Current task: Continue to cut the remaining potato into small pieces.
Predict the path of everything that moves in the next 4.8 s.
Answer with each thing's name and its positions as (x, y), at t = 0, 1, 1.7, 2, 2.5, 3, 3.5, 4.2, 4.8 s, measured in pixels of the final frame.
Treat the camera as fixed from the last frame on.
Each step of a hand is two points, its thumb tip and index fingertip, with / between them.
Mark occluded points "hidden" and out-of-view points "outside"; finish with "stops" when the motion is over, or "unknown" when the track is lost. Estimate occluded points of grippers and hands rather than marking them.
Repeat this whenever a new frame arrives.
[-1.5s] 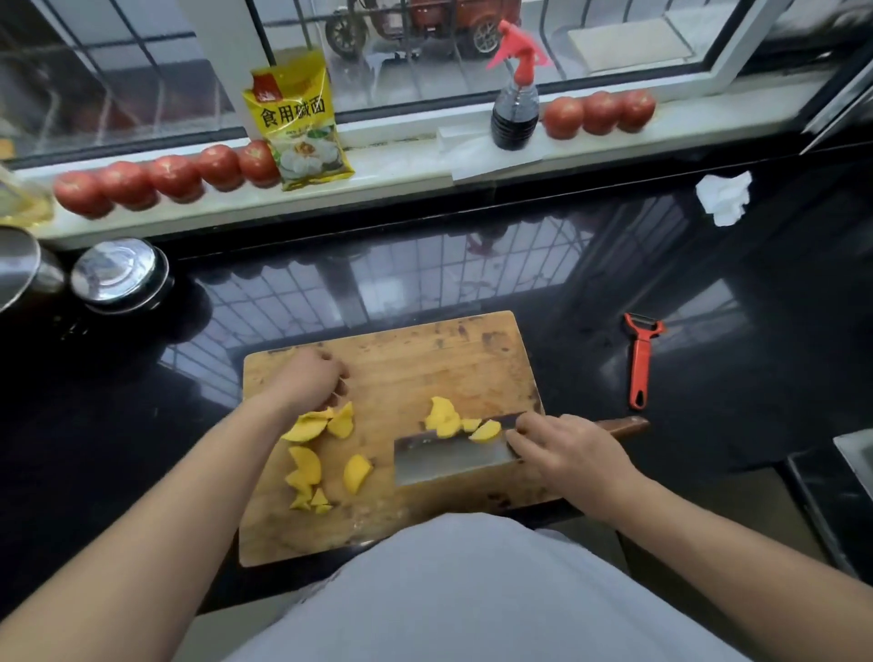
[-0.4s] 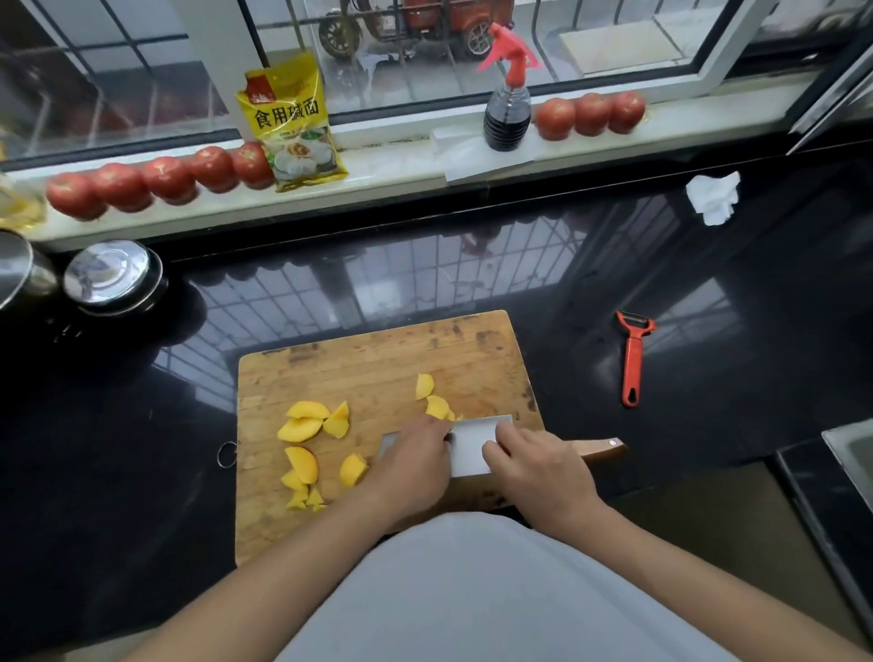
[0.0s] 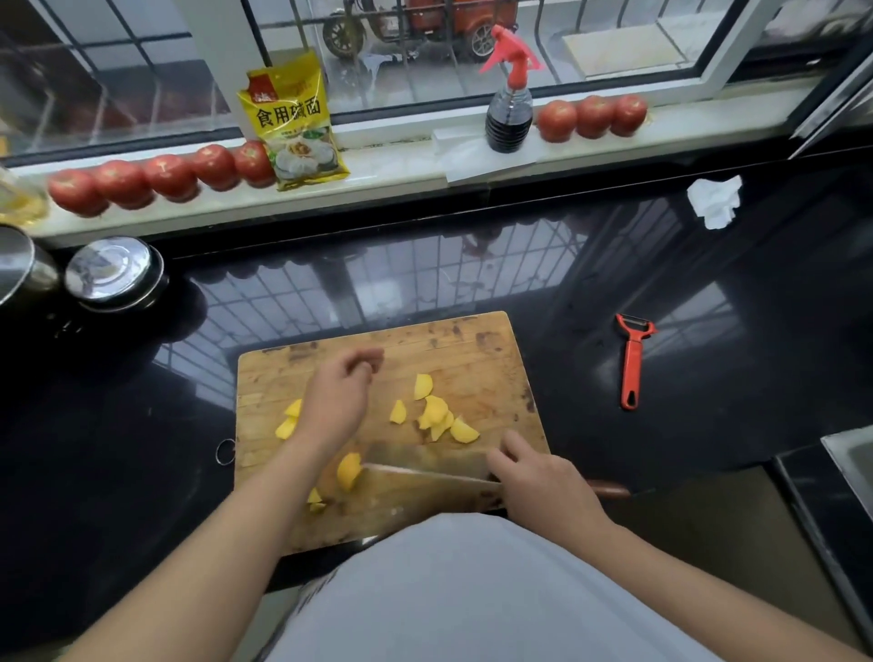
steel cleaver with wooden handle: (443, 476) (447, 403) (447, 418) (448, 427) (453, 425) (447, 424) (440, 430) (441, 428) (422, 410)
yellow potato wedge: (349, 470) (409, 452) (416, 461) (425, 456) (426, 454) (418, 439) stops
left hand: (360, 365)/(382, 352) (406, 451)/(399, 444) (400, 443)/(406, 465) (422, 458)/(428, 488) (429, 470)/(427, 423) (423, 442)/(426, 464) (426, 435)/(435, 466) (426, 435)/(438, 469) (424, 438)/(442, 477)
right hand: (507, 496)/(502, 482) (480, 437)/(474, 439) (482, 458)/(479, 458) (484, 465)/(476, 462) (486, 466)/(483, 474) (488, 468)/(485, 472) (489, 480)/(487, 482) (485, 470)/(487, 483) (465, 454)/(461, 461)

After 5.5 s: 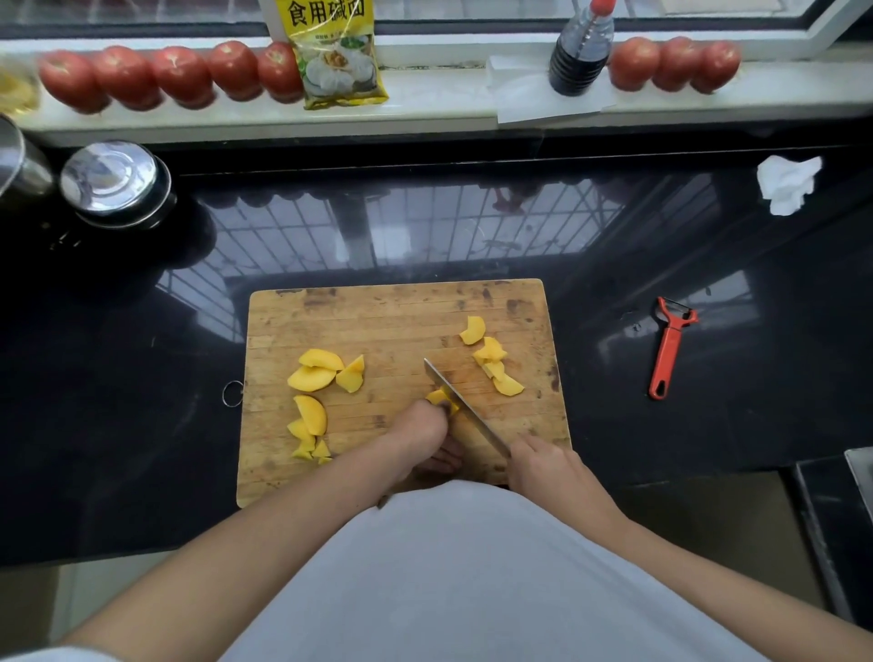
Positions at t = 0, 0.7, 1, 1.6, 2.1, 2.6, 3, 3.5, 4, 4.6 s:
steel cleaver with wooden handle: (469, 410) (456, 397) (433, 366) (454, 400) (433, 372) (460, 406) (439, 371) (458, 408) (448, 404) (449, 391)
left hand: (441, 407)/(460, 455) (440, 406)/(461, 453) (438, 414)/(461, 454) (437, 409)/(458, 443) (437, 411)/(458, 448) (441, 403)/(452, 437) (440, 405)/(461, 442) (439, 402)/(458, 437) (437, 405)/(446, 423) (434, 405)/(445, 424)
right hand: (513, 462)/(511, 466) (505, 449)/(502, 454) (472, 411)/(471, 425) (494, 455)/(495, 459) (477, 421)/(476, 430) (503, 455)/(499, 460) (478, 420)/(474, 429) (508, 457)/(500, 457) (498, 452)/(486, 451) (486, 440)/(481, 440)

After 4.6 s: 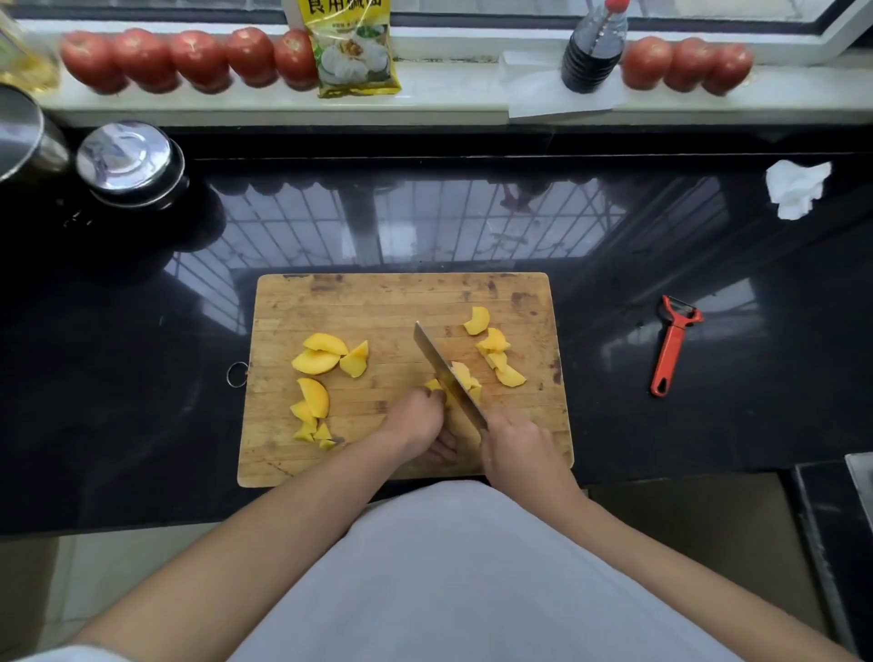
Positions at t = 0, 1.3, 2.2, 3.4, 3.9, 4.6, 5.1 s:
steel cleaver with wooden handle: (452, 378) (460, 403) (443, 384) (425, 361) (448, 391) (451, 397) (427, 372)
left hand: (436, 392)/(446, 412) (439, 389)/(448, 408) (433, 391)/(446, 402) (435, 391)/(445, 406) (437, 386)/(446, 394) (437, 386)/(444, 399) (436, 389)/(444, 404)
right hand: (487, 427)/(482, 427) (500, 455)/(496, 457) (484, 438)/(479, 442) (453, 419)/(459, 424) (490, 444)/(482, 444) (499, 453)/(490, 453) (468, 431)/(466, 429)

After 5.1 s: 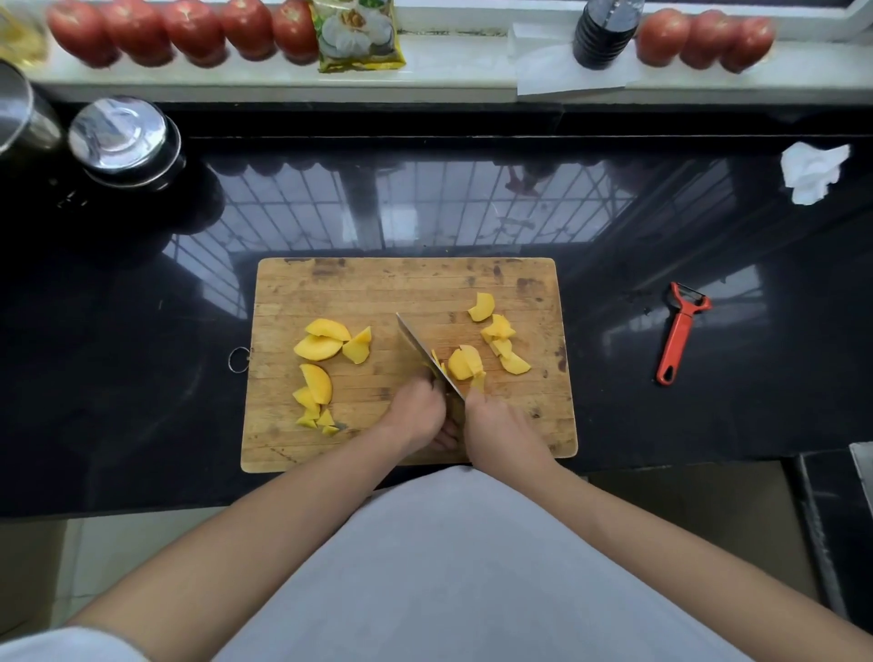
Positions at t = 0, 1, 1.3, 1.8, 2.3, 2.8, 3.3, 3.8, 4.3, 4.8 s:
steel cleaver with wooden handle: (431, 359) (479, 352) (497, 371) (522, 388) (482, 402) (496, 366) (464, 383) (473, 387) (478, 383) (430, 403)
triangular yellow potato chunk: (357, 347) (357, 347) (357, 347) (357, 347) (384, 356) (411, 366) (416, 391) (425, 396) (429, 400) (426, 389)
left hand: (439, 376)/(448, 391) (384, 373)/(408, 357) (462, 374)/(484, 375) (498, 363)/(509, 356) (415, 306)/(437, 289) (400, 366)/(392, 363) (395, 395)/(404, 406) (406, 405)/(426, 382) (417, 385)/(421, 417) (424, 403)/(443, 424)
right hand: (472, 419)/(470, 417) (549, 393)/(534, 365) (550, 389)/(543, 390) (579, 427)/(570, 420) (540, 450)/(536, 433) (526, 414)/(522, 410) (499, 423)/(489, 411) (504, 427)/(491, 403) (510, 426)/(499, 410) (493, 467)/(497, 446)

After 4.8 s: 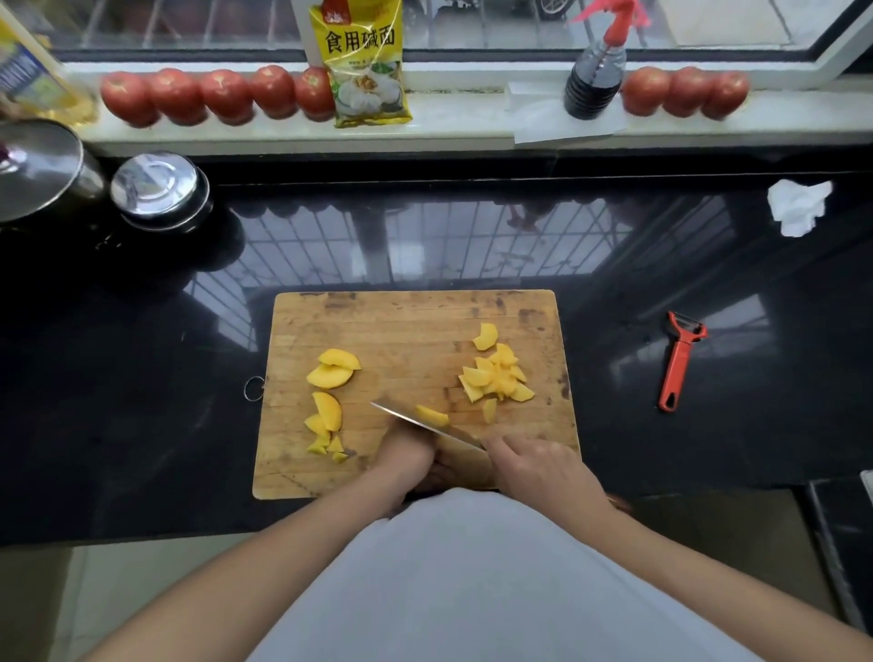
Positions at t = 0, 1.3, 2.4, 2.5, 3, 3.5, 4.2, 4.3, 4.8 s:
steel cleaver with wooden handle: (436, 429) (450, 402) (471, 387) (462, 388) (461, 410) (453, 382) (438, 382) (437, 371) (448, 399)
triangular yellow potato chunk: (432, 416) (444, 397) (445, 400) (448, 400) (452, 410) (442, 403) stops
left hand: (431, 430)/(450, 451) (441, 390)/(439, 398) (438, 391)/(443, 402) (438, 390)/(442, 404) (440, 385)/(447, 392) (434, 398)/(438, 409) (438, 391)/(445, 391) (438, 391)/(446, 396) (438, 399)/(440, 406)
right hand: (499, 492)/(502, 471) (479, 468)/(479, 449) (496, 439)/(495, 444) (497, 441)/(497, 448) (502, 465)/(496, 467) (489, 438)/(486, 438) (477, 443)/(476, 443) (465, 426)/(468, 428) (491, 455)/(486, 457)

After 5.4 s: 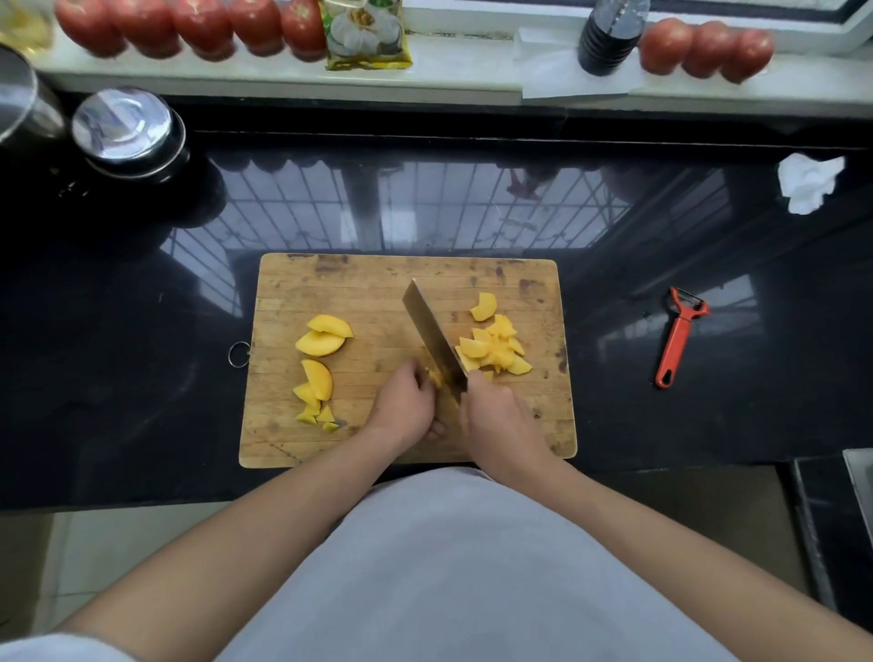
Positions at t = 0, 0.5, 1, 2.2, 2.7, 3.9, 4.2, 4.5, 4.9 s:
steel cleaver with wooden handle: (436, 341) (436, 376) (445, 345) (491, 394) (467, 363) (445, 358) (450, 355) (454, 370) (443, 341)
yellow potato wedge: (329, 325) (329, 325) (329, 325) (329, 325) (347, 317) (432, 371) stops
left hand: (428, 374)/(434, 378) (423, 374)/(425, 381) (408, 383)/(413, 386) (467, 343)/(481, 337) (340, 311)/(344, 303) (422, 354)/(426, 373) (418, 359)/(426, 373) stops
right hand: (464, 397)/(467, 402) (476, 432)/(469, 429) (470, 399)/(472, 406) (549, 444)/(535, 419) (523, 416)/(523, 401) (473, 394)/(470, 399) (479, 399)/(480, 406) (493, 418)/(487, 421) (474, 394)/(474, 406)

